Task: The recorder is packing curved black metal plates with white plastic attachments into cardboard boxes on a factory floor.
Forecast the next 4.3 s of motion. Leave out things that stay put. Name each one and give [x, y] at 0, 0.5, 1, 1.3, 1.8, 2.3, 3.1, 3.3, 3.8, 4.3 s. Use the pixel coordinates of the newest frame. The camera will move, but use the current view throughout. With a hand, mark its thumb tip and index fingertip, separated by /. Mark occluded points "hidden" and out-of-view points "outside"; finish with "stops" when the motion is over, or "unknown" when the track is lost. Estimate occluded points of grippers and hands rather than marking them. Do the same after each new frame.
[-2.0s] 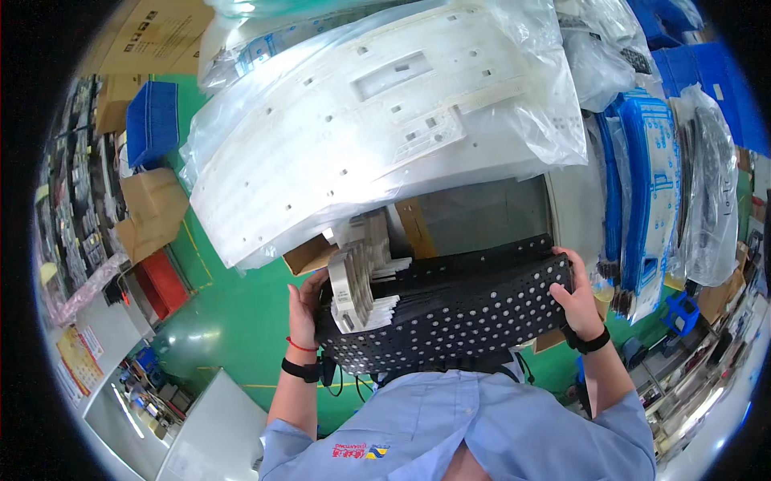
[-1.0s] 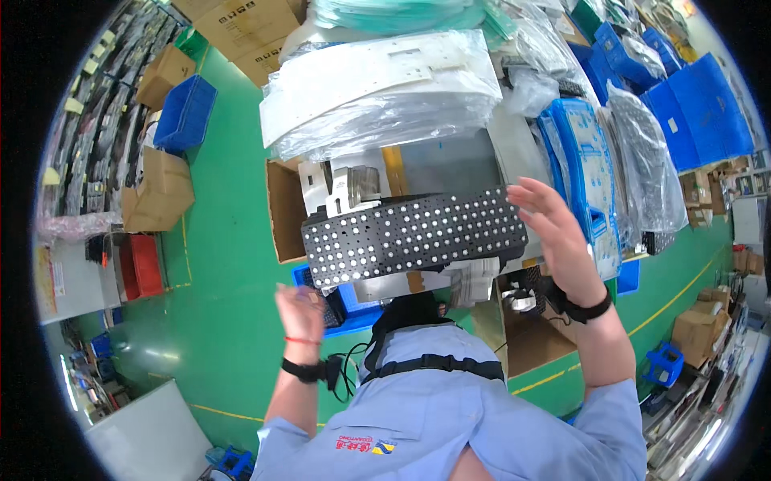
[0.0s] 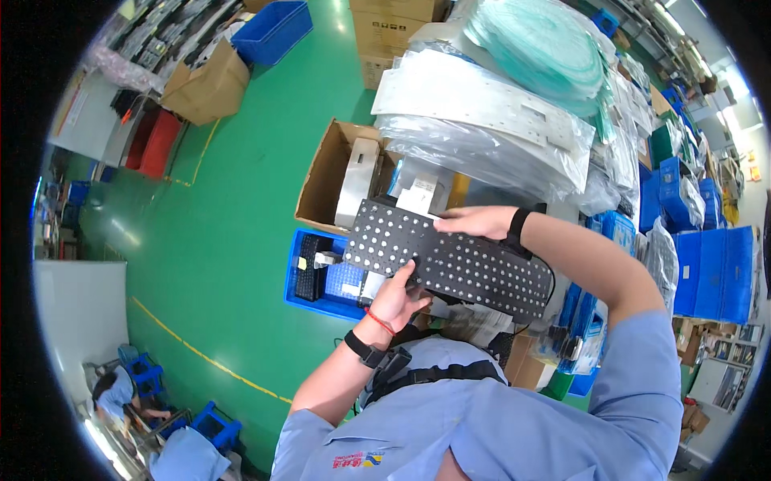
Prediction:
stack of black dotted plates with white tabs: [448, 261] [447, 261] [449, 264] [446, 262] [442, 261] [438, 262] [425, 330] [447, 362] [474, 459] outside
left hand: [404, 261]/[418, 261] [363, 251]/[344, 251] [362, 262]/[357, 252] [376, 263]/[367, 248] [358, 249]/[355, 244] [388, 261]/[399, 247] [364, 328]/[393, 299] [362, 346]/[394, 308] [422, 410]/[448, 385] outside/[531, 461]
right hand: [435, 224]/[440, 225] [420, 227]/[426, 222] [418, 231]/[427, 225] [416, 231]/[426, 224] [406, 228]/[420, 224] [408, 242]/[411, 214] [412, 350]/[401, 315] [414, 382]/[411, 354] [425, 467]/[445, 446] outside/[514, 476]

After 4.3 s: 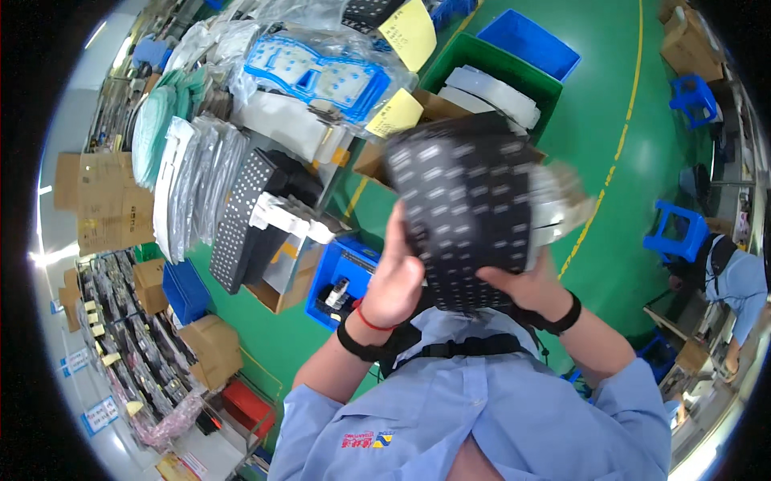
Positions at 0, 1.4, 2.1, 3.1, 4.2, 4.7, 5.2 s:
stack of black dotted plates with white tabs: [464, 210] [570, 153] [441, 181] [423, 191] [424, 198] stops
left hand: [411, 261]/[422, 197] [497, 183]/[486, 129] [411, 169]/[432, 169] [380, 162]/[386, 166] [384, 165]/[380, 168] [385, 170]/[381, 170] [385, 172]/[382, 172]
right hand: [480, 274]/[503, 218] [550, 191]/[567, 167] [471, 196]/[478, 187] [449, 204]/[456, 197] [439, 208]/[442, 197] stops

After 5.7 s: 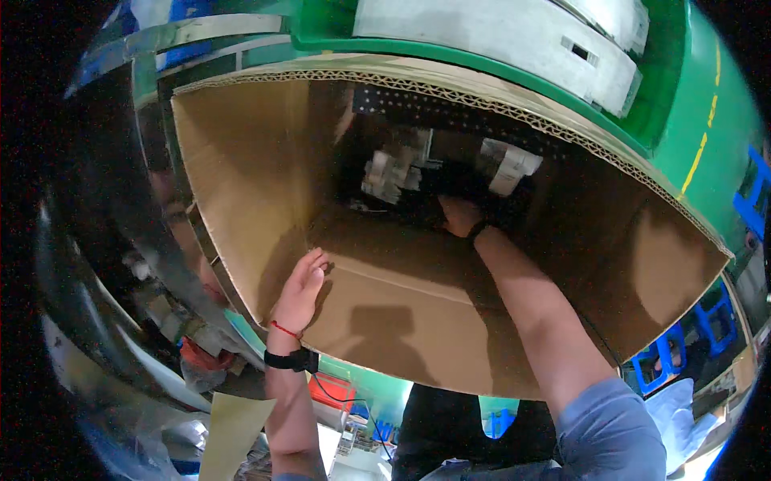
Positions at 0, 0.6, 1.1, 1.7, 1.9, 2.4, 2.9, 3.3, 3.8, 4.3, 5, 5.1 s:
left hand: [319, 272]/[318, 255] [320, 274]/[319, 256] [322, 277]/[320, 259] [310, 292]/[303, 267] [341, 365]/[331, 331] outside [247, 466]/[252, 440] [230, 470]/[237, 449] [228, 469]/[242, 453] [229, 470]/[241, 453] [225, 473]/[228, 475] [225, 474]/[228, 476]
right hand: [440, 223]/[440, 196] [407, 233]/[421, 197] [403, 234]/[409, 197] [454, 234]/[467, 198] [485, 282]/[494, 249] outside outside [196, 448]/[182, 418] [196, 444]/[184, 416] [198, 446]/[186, 413] stops

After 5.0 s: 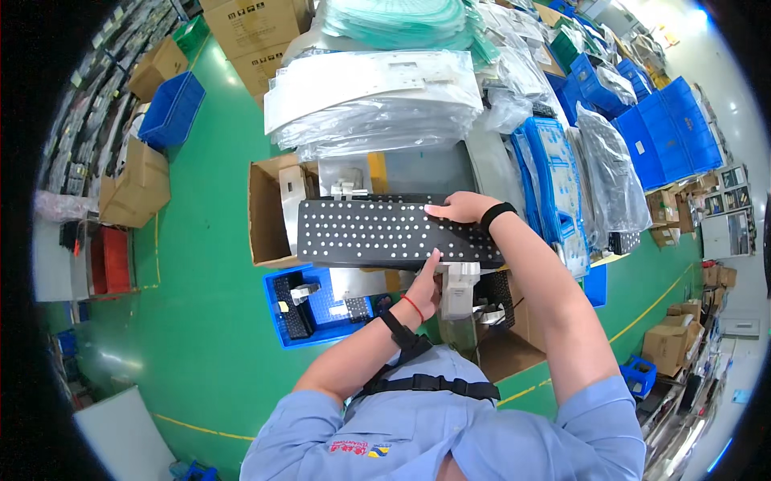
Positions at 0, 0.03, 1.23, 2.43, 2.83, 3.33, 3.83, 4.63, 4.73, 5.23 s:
stack of black dotted plates with white tabs: [395, 231] [395, 231] [393, 251] [340, 289] [331, 301] [390, 339] [527, 389] [510, 355] [512, 353] [504, 309]
stack of black dotted plates with white tabs: hidden hidden [419, 204] [390, 221] [397, 219] [432, 226] [432, 226] [432, 226] [432, 226] hidden
left hand: [439, 251]/[460, 262] [437, 252]/[459, 262] [404, 270]/[415, 263] [325, 308]/[334, 287] [320, 329]/[320, 301] [419, 400]/[413, 353] [530, 419]/[528, 400] [521, 358]/[517, 352] [524, 352]/[519, 347] [512, 271]/[508, 278]
right hand: [428, 211]/[451, 207] [428, 211]/[451, 207] [436, 236]/[441, 229] [455, 226]/[457, 212] [465, 214]/[475, 191] [535, 368]/[527, 346] [576, 448]/[548, 422] [527, 391]/[527, 390] [533, 386]/[534, 384] [525, 337]/[526, 339]

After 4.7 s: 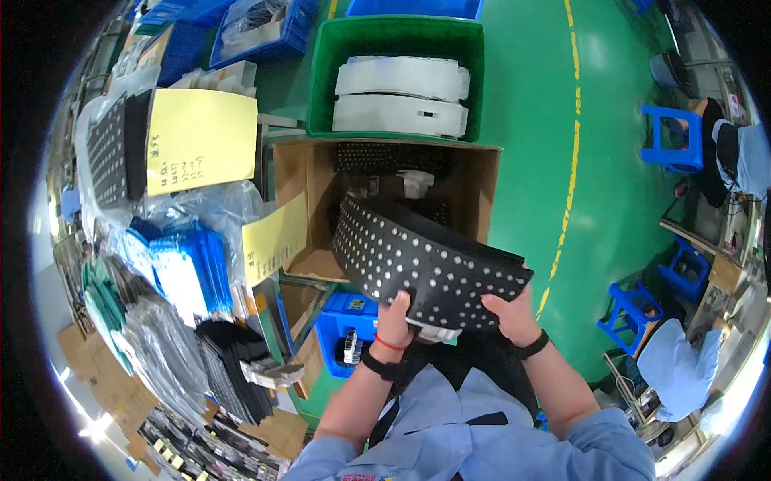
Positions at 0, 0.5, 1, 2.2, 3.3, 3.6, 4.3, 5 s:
stack of black dotted plates with white tabs: [425, 267] [384, 184] [396, 175] [384, 178] [397, 185] [401, 187] [401, 175] [391, 169]
left hand: [402, 291]/[405, 272] [328, 182]/[347, 176] [354, 168]/[369, 165] [341, 172]/[354, 170] [340, 168]/[351, 165] [355, 170]/[365, 166] [367, 161]/[377, 162] [350, 162]/[365, 171]
right hand: [482, 299]/[500, 266] [432, 198]/[449, 182] [456, 171]/[463, 169] [442, 184]/[441, 167] unknown

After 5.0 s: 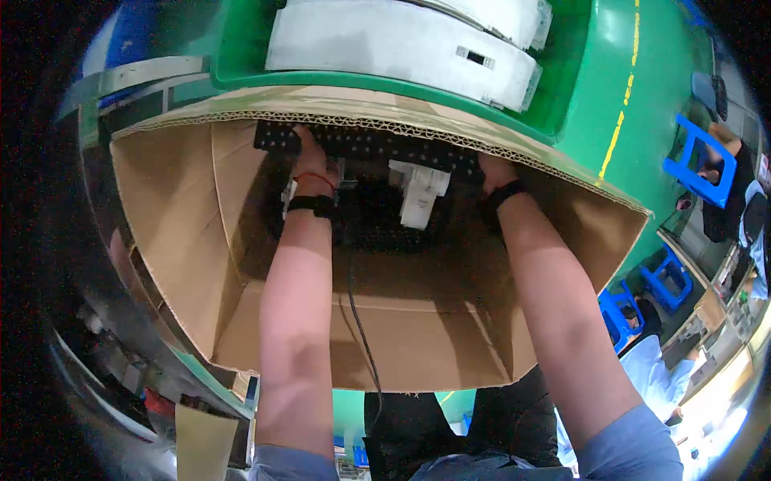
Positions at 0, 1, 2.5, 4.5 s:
stack of black dotted plates with white tabs: [373, 146] [382, 165] [366, 137] [366, 137]
left hand: [296, 125]/[320, 136] [300, 146]/[328, 146] [333, 392]/[348, 378] outside
right hand: [470, 150]/[471, 132] [486, 162]/[487, 144] [526, 287]/[503, 272] outside

